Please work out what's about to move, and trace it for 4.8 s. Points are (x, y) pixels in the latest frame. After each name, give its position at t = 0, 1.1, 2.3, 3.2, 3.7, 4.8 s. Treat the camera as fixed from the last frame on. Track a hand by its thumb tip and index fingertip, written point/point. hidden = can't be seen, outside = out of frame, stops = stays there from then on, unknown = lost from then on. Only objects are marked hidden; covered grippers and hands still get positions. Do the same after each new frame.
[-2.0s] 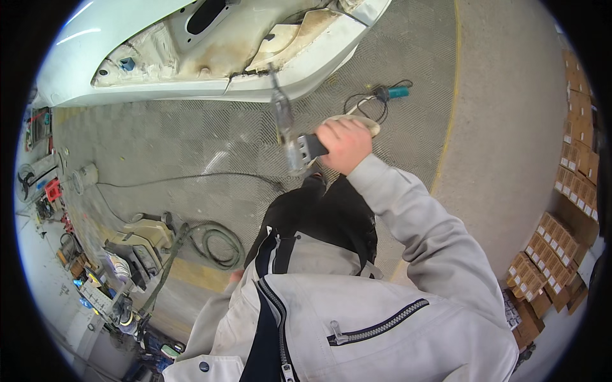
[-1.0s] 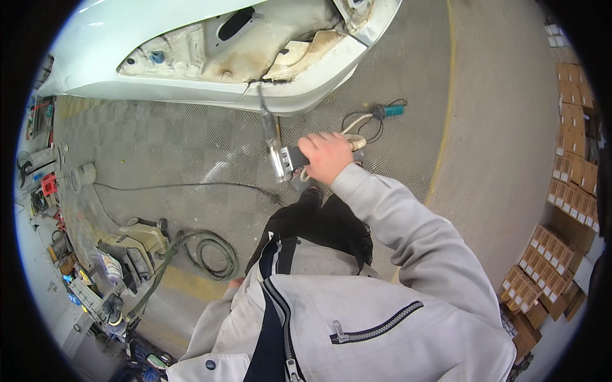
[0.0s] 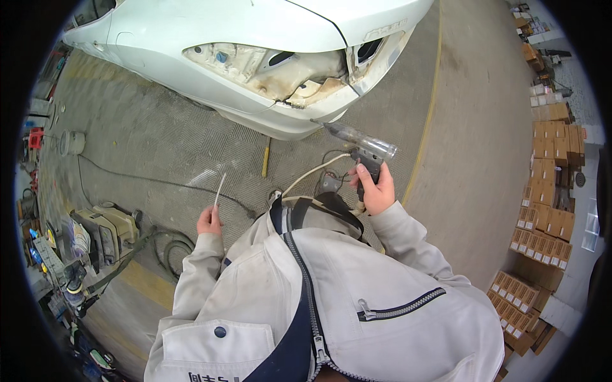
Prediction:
hot air plastic welding gun: (367, 147) (384, 103) (392, 103) (394, 106) (370, 107) (347, 110)
white plastic welding rod: (219, 192) (263, 159) (288, 149) (295, 141) (290, 131) (269, 115)
left hand: (215, 208)/(218, 205) (262, 180)/(256, 174) (284, 166)/(280, 160) (289, 157)/(286, 151) (283, 142)/(280, 137) (263, 123)/(262, 118)
right hand: (360, 168)/(361, 162) (385, 124)/(384, 123) (394, 130)/(392, 125) (397, 128)/(393, 126) (372, 130)/(373, 131) (344, 129)/(343, 129)

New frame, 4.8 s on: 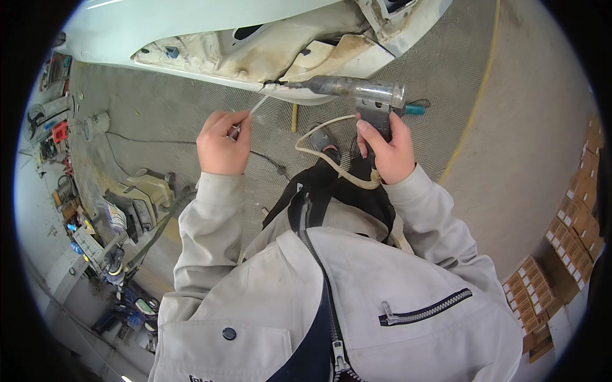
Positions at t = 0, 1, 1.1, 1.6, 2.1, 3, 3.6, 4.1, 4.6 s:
hot air plastic welding gun: (367, 93) (475, 181) (473, 180) (476, 174) (479, 176) (477, 179) (477, 180) (482, 175) (483, 169)
white plastic welding rod: (254, 108) (238, 97) (243, 95) (254, 86) (258, 87) (259, 93) (237, 84) (239, 87) (245, 76)
left hand: (248, 120)/(245, 116) (251, 98)/(248, 90) (253, 99)/(252, 89) (254, 94)/(260, 88) (257, 97)/(263, 88) (251, 97)/(259, 87) (254, 96)/(245, 88) (263, 95)/(254, 101) (275, 80)/(258, 95)
right hand: (360, 124)/(361, 120) (465, 187)/(460, 180) (464, 186)/(459, 179) (466, 180)/(461, 174) (470, 180)/(465, 174) unknown

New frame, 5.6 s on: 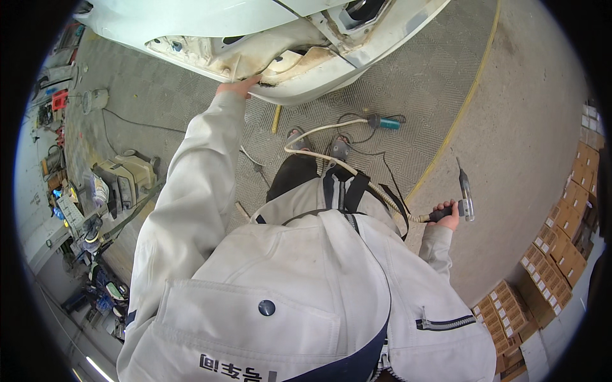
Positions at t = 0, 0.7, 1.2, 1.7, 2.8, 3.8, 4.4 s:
hot air plastic welding gun: (466, 201) (475, 215) (474, 207) (491, 206) (543, 236) (513, 262) (510, 251)
white plastic welding rod: (235, 69) (236, 67) (243, 144) (247, 158) hidden hidden hidden
left hand: (259, 79)/(245, 86) (260, 73)/(245, 82) (252, 159)/(252, 158) (245, 170)/(233, 161) (315, 115)/(307, 117) unknown
right hand: (457, 202)/(452, 201) (469, 215)/(463, 214) (468, 202)/(460, 204) (484, 206)/(478, 205) (537, 229)/(537, 226) (511, 252)/(508, 250) (506, 245)/(502, 244)

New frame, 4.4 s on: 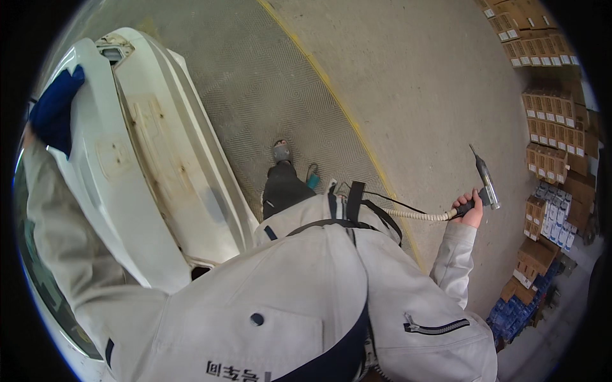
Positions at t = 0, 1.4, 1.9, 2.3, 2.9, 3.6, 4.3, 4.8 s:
hot air plastic welding gun: (488, 187) (454, 189) (454, 227) (454, 225) (454, 220) (456, 219) (454, 225) (451, 228)
blue cloth: (55, 110) (266, 341) (251, 322) (248, 299) (240, 300) (238, 290) (236, 294) (235, 280)
left hand: (65, 110)/(57, 108) (253, 350)/(251, 342) (241, 324)/(241, 319) (236, 308)/(236, 304) (227, 316)/(228, 308) (235, 308)/(223, 301) (242, 310)/(235, 310) (297, 307)/(298, 309)
right hand: (478, 191)/(475, 189) (444, 192)/(444, 197) (444, 228)/(443, 230) (444, 226)/(443, 228) (444, 221)/(442, 224) (446, 222)/(444, 222) (444, 229)/(442, 230) (440, 234)/(439, 229)

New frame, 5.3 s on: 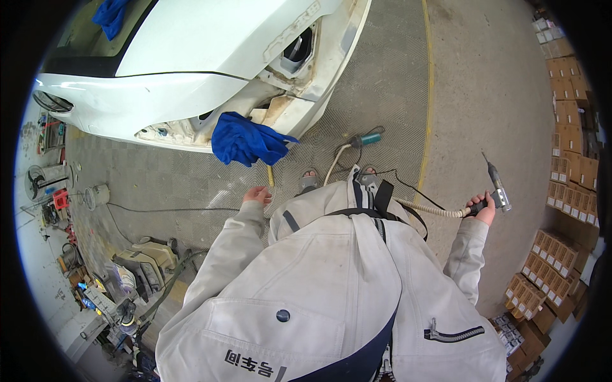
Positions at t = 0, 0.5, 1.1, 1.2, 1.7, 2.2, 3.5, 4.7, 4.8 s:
blue cloth: (249, 140) (249, 140) (249, 139) (250, 137) (263, 132) (270, 134) (268, 182) (262, 159) (261, 160)
left hand: (264, 188)/(264, 189) (231, 159)/(225, 160) (231, 149)/(227, 153) (234, 145)/(228, 151) (267, 152)/(264, 148) (281, 164)/(282, 157) (254, 171)/(260, 160) (257, 164)/(257, 162) (258, 165)/(256, 159)

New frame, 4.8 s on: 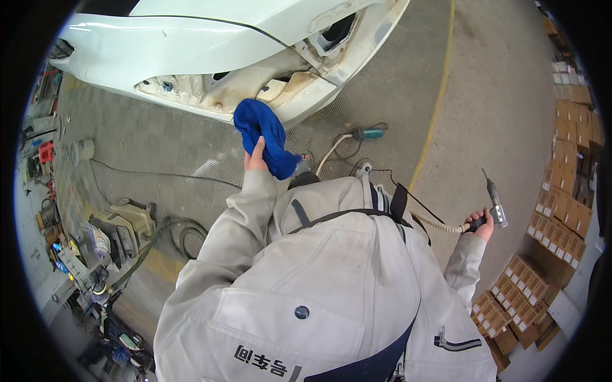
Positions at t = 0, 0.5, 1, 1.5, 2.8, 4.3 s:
blue cloth: (264, 135) (292, 149) (273, 124) (269, 117) (299, 140) (249, 124)
left hand: (263, 140)/(261, 133) (298, 140)/(285, 125) (265, 112)/(257, 140) (264, 109)/(248, 142) (302, 134)/(296, 130) (251, 146)/(253, 132)

